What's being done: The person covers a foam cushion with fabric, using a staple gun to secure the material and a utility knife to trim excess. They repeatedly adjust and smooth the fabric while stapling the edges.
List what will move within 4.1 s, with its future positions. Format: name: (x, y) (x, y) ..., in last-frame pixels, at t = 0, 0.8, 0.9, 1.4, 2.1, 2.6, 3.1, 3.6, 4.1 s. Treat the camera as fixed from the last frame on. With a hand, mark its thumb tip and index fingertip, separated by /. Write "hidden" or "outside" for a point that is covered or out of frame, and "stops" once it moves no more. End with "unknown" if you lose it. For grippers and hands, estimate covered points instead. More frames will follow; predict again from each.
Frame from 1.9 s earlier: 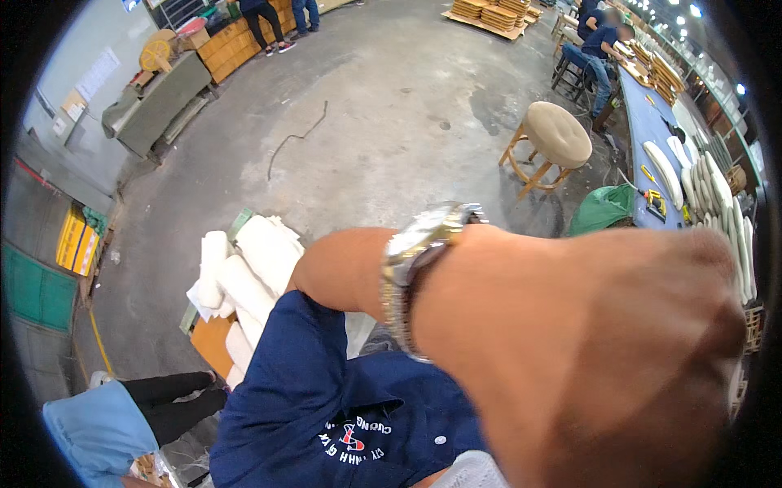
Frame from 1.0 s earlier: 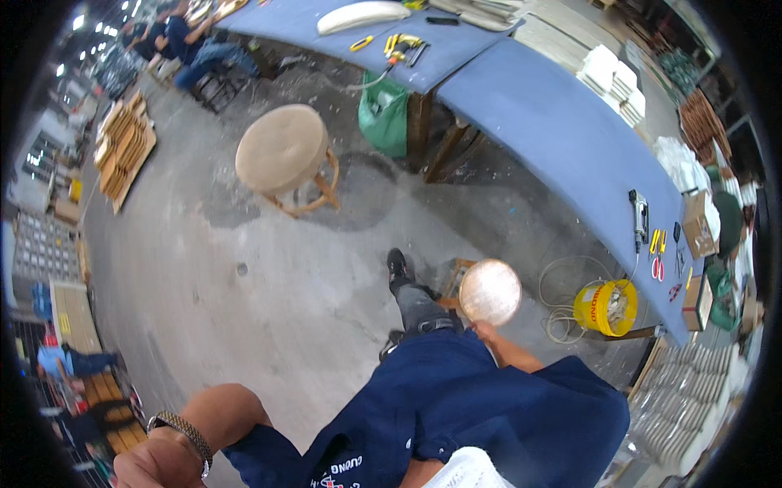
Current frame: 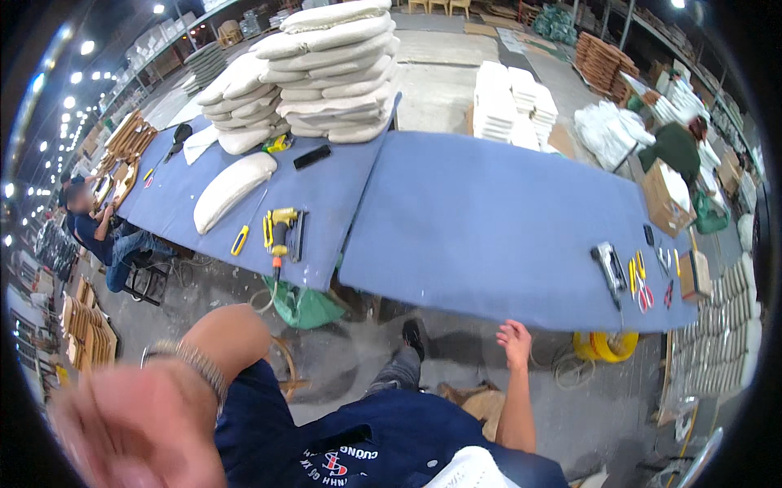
beige fabric-covered cushion: (336, 16) (324, 16) (322, 13) (338, 5) (464, 82) (569, 183) (579, 175) (534, 193) (462, 230)
right hand: (505, 326)/(506, 320) (514, 268)/(532, 263) (514, 271)/(533, 264) (513, 260)/(531, 255) (513, 254)/(520, 249) (585, 122)/(574, 117) (578, 131)/(563, 138) (551, 141)/(540, 153) (520, 228)/(503, 242)

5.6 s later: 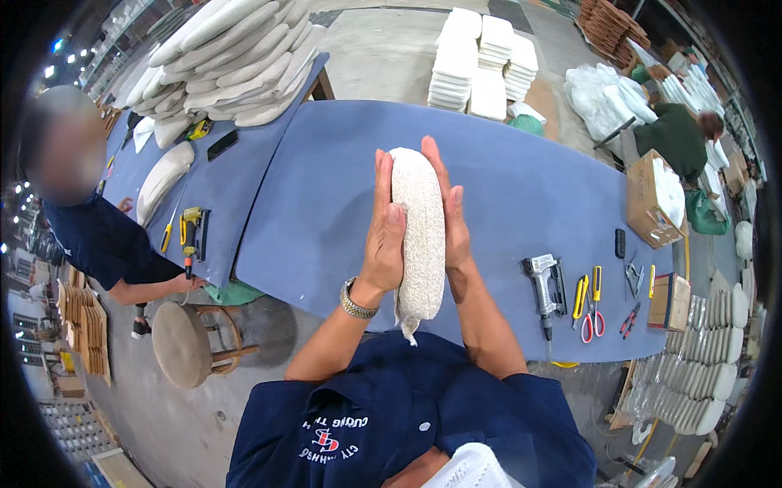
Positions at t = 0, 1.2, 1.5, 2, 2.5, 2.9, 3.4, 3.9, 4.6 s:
beige fabric-covered cushion: (417, 238) (461, 232) (468, 239) (473, 237) (471, 228) (473, 224) (438, 261) (445, 265) (450, 261)
left hand: (377, 197)/(382, 148) (446, 191)/(449, 165) (430, 209)/(443, 215) (484, 128)/(490, 151) (435, 211)/(451, 215) (425, 224)/(441, 233) (415, 257)/(426, 260) (443, 248)/(442, 234) (443, 244)/(447, 231)
right hand: (461, 185)/(432, 144) (517, 162)/(476, 149) (549, 200)/(510, 188) (525, 198)/(487, 191) (532, 196)/(506, 186) (540, 174)/(515, 168) (499, 188)/(488, 180) (476, 206)/(500, 191) (502, 195)/(509, 189)

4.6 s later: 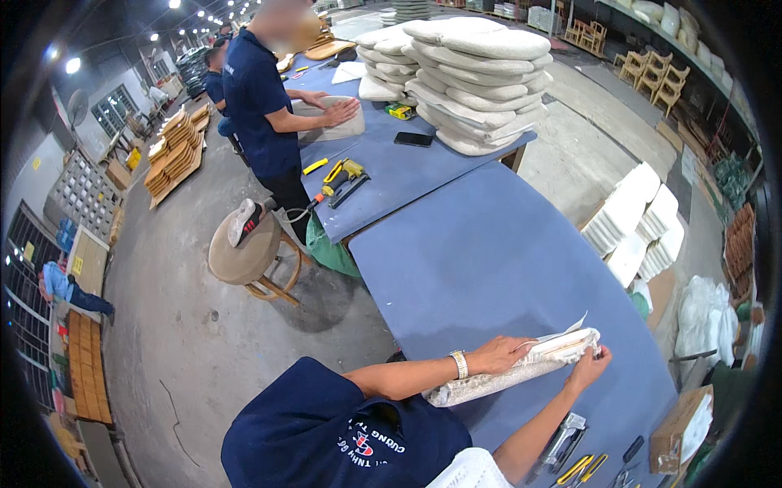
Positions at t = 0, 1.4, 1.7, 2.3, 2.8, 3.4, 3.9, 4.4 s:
beige fabric-covered cushion: (519, 366) (519, 360) (526, 348) (526, 340) (564, 299) (565, 307) (474, 305) (491, 324)
left hand: (532, 348)/(538, 341) (614, 312)/(600, 336) (596, 314)/(581, 341) (583, 319)/(565, 339) (608, 247)/(592, 288) (622, 246)/(615, 270) (450, 214)/(453, 214) (421, 258)/(432, 268)
right hand: (591, 345)/(598, 345) (577, 339)/(566, 349) (583, 336)/(570, 347) (565, 336)/(555, 349) (561, 333)/(536, 358) (603, 323)/(589, 327) (534, 397)/(524, 382) (600, 357)/(578, 345)

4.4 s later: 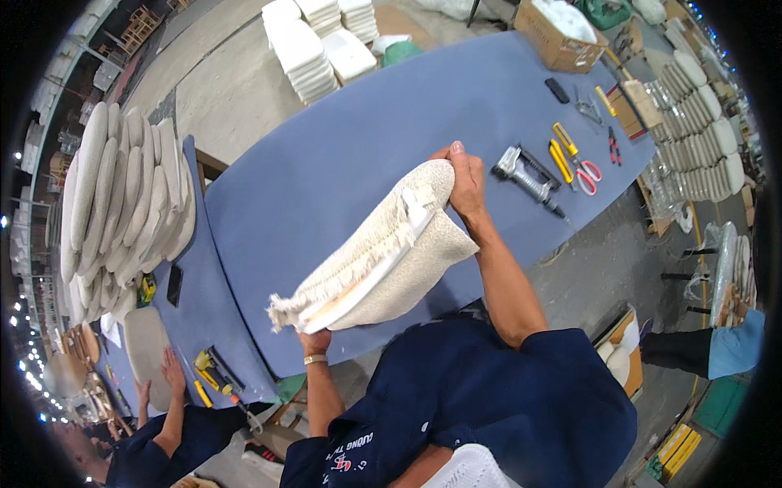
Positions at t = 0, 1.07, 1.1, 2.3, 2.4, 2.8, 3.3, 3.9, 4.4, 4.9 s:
beige fabric-covered cushion: (379, 256) (356, 356) (361, 356) (417, 199) (421, 193) (420, 184) (379, 192) (432, 219) (442, 189) (418, 164)
left hand: (298, 309)/(309, 295) (342, 430)/(290, 397) (347, 429)/(294, 397) (424, 197)/(376, 156) (426, 201)/(377, 164) (392, 164)/(386, 144) (346, 125)/(345, 120) (396, 149)/(386, 144) (408, 122)/(411, 120) (403, 145)/(410, 141)
right hand: (455, 144)/(430, 165) (386, 249)/(374, 269) (386, 250)/(375, 270) (380, 107)/(362, 119) (389, 94)/(365, 102) (428, 130)/(406, 91) (343, 74)/(343, 78) (386, 115)/(387, 121) (428, 101)/(423, 110) (434, 116)/(427, 132)

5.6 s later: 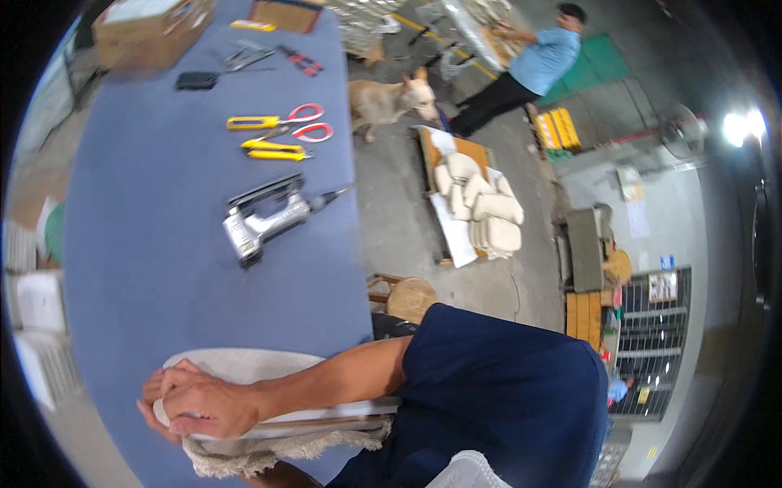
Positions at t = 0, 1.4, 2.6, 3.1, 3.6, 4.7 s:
beige fabric-covered cushion: (279, 409) (247, 421) (248, 397) (243, 396) (236, 401) (250, 385)
silver pneumatic staple gun: (269, 217) (269, 217) (240, 214) (183, 382) (169, 372) (165, 365)
left hand: (143, 395)/(155, 370) (196, 433)/(188, 401) (195, 362)/(143, 355) (200, 362)/(138, 355) (193, 364)/(137, 353) (120, 329)/(167, 324)
right hand: (178, 430)/(189, 429) (186, 375)/(205, 381) (264, 219)/(220, 197) (218, 344)/(162, 363) (196, 337)/(154, 356) (193, 337)/(149, 352)

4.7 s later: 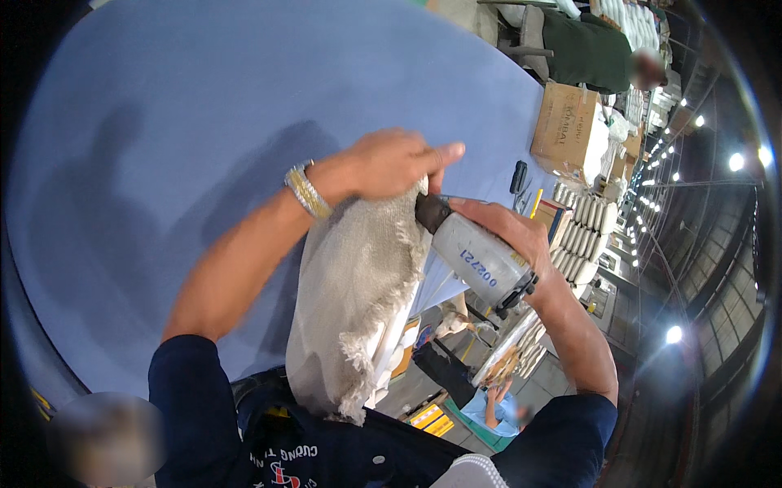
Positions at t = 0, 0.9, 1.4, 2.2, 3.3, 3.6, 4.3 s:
beige fabric-covered cushion: (358, 293) (357, 295) (341, 283) outside outside (206, 467) (237, 448)
silver pneumatic staple gun: (477, 254) (477, 247) (461, 241) (424, 266) stops
left hand: (458, 150)/(418, 192) (442, 116)/(404, 169) (410, 107)/(391, 140) outside outside outside (220, 415)/(206, 378)
right hand: (461, 266)/(453, 204) (455, 261)/(443, 190) (447, 261)/(458, 208) (502, 268)/(508, 239) unknown

